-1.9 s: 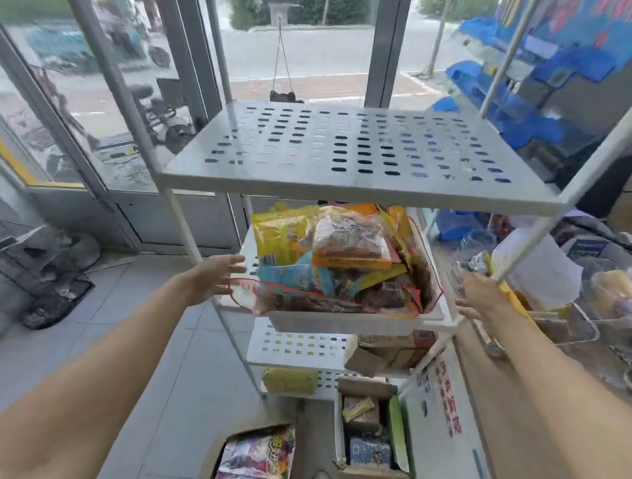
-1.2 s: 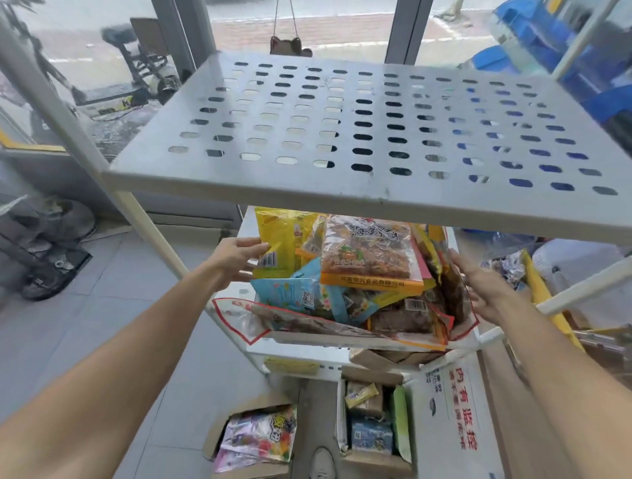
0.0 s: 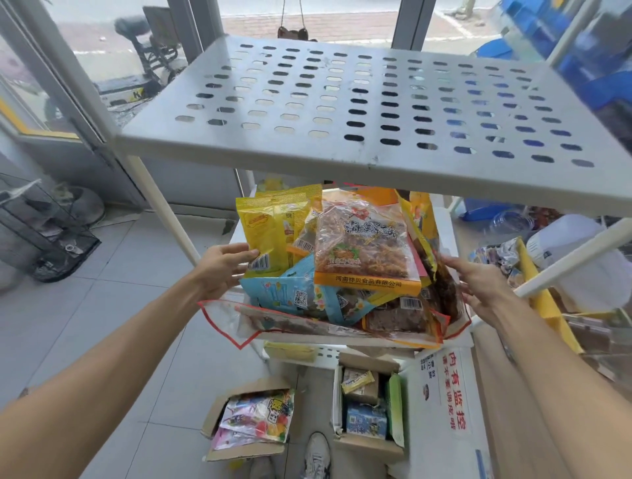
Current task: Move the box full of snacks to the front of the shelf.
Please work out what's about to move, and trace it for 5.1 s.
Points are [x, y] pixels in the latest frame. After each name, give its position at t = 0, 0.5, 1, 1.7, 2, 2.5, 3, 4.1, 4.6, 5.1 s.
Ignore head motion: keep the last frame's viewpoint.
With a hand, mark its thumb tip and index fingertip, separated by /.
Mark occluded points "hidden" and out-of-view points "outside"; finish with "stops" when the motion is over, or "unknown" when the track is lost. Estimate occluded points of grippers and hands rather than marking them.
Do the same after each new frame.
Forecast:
white box full of snacks: [338, 278] [304, 326] [209, 440] outside outside hidden hidden hidden hidden hidden
left hand: [259, 253]/[260, 250] [199, 305]/[207, 298] [67, 444]/[76, 433] outside unknown
right hand: [437, 256]/[443, 269] [419, 300]/[421, 307] [332, 390]/[338, 399] [97, 475]/[138, 434] outside unknown

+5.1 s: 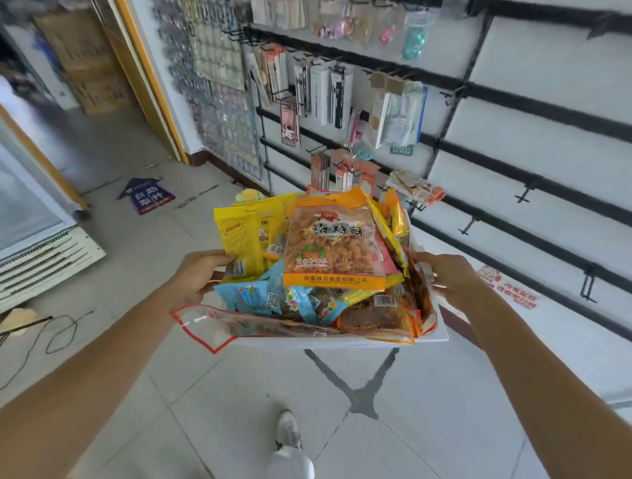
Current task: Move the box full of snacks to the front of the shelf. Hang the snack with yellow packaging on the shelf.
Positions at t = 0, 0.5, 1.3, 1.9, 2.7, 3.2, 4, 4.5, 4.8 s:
white box full of snacks: [324, 275] [327, 207] [334, 200] [334, 228] [344, 243] [346, 242] [345, 228] stops
left hand: [236, 255]/[238, 254] [266, 183]/[268, 184] [291, 183]/[294, 184] [300, 206]/[304, 205] [314, 224]/[318, 223] [319, 222]/[321, 223] [351, 179]/[359, 181] [341, 187]/[349, 193] [337, 197]/[344, 203]
right hand: [407, 252]/[415, 261] [388, 199]/[395, 212] [380, 204]/[382, 210] [376, 241]/[378, 248] [378, 260]/[380, 264] [384, 256]/[384, 263] [368, 185]/[377, 188] [365, 203]/[371, 204] [358, 216]/[370, 221]

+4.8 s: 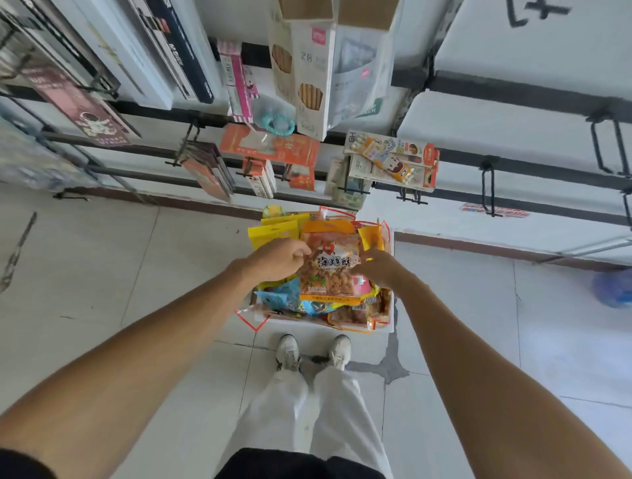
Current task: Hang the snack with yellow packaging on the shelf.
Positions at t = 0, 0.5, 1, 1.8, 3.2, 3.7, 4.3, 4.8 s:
clear snack bag with yellow-orange trim: [331, 262] [329, 264] [337, 269] [468, 199] outside outside hidden hidden
left hand: [298, 255]/[308, 251] [307, 260]/[313, 251] [297, 250]/[295, 229] [474, 112]/[475, 109] unknown
right hand: [348, 270]/[359, 255] [340, 248]/[348, 251] [338, 253]/[341, 247] [570, 178]/[547, 157] unknown

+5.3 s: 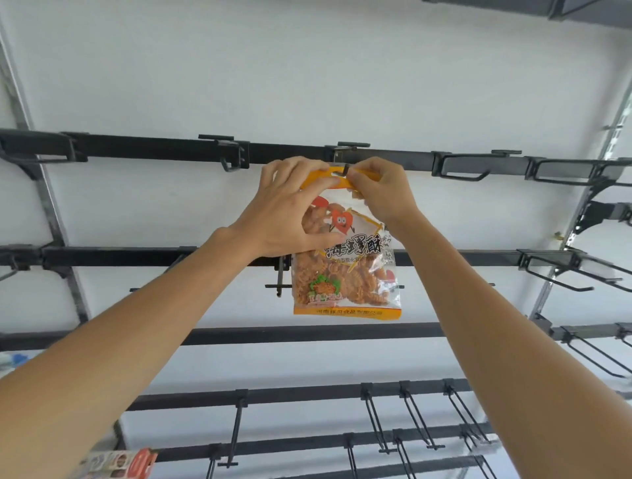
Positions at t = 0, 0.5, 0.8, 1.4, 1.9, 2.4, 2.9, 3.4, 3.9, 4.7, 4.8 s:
clear snack bag with yellow-orange trim: [346, 245] [343, 234] [333, 229] stops
left hand: [346, 233]/[338, 181] [339, 240]/[330, 172] [318, 238]/[320, 183] [309, 247]/[317, 229] [164, 384]/[181, 325] outside outside outside outside outside outside
right hand: [352, 170]/[349, 175] [348, 177]/[349, 169] [342, 232]/[364, 189] [340, 244]/[343, 250] [218, 384]/[231, 326] outside outside outside outside outside outside

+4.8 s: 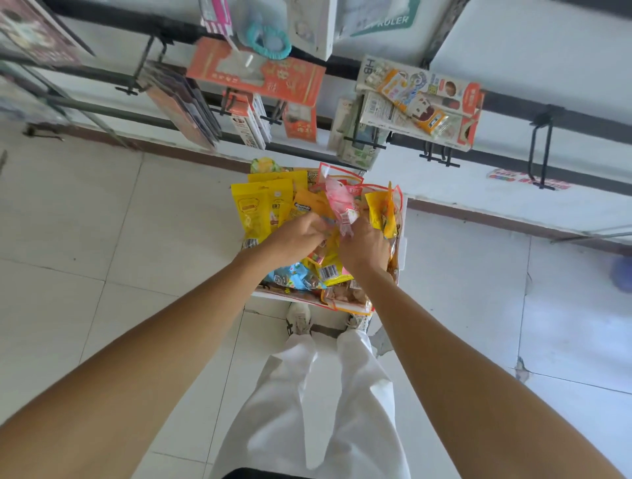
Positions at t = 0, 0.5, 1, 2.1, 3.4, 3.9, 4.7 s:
pink candy pouch: [341, 207] [348, 226] [405, 231] hidden hidden hidden hidden
left hand: [322, 236]/[327, 233] [321, 231]/[307, 206] [399, 232]/[402, 225] unknown
right hand: [352, 234]/[354, 230] [365, 248]/[357, 229] [455, 283]/[440, 259] unknown

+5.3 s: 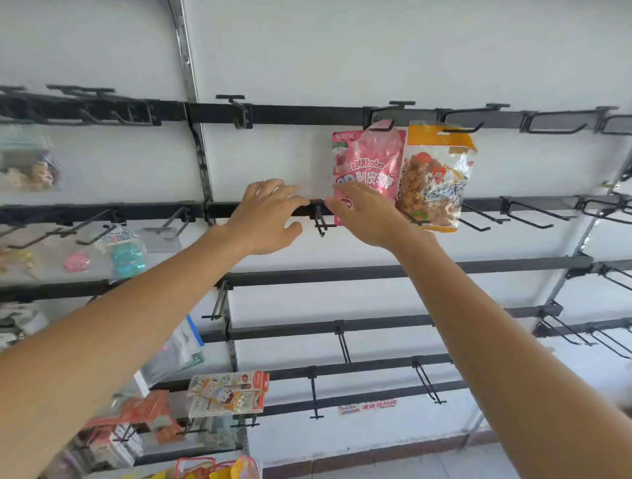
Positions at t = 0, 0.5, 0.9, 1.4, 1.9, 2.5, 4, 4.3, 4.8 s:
small yellow-orange candy bag: outside outside outside outside outside outside [228, 432] [348, 421] [531, 431]
left hand: [300, 219]/[308, 196] [230, 312]/[239, 278] [187, 457]/[195, 399] outside outside outside [208, 430]/[212, 411] [385, 423]/[384, 408] [512, 406]/[490, 396]
right hand: [328, 199]/[335, 183] [263, 306]/[268, 275] [212, 440]/[222, 390] outside outside outside [255, 444]/[274, 423] [336, 446]/[352, 416] [545, 470]/[517, 435]

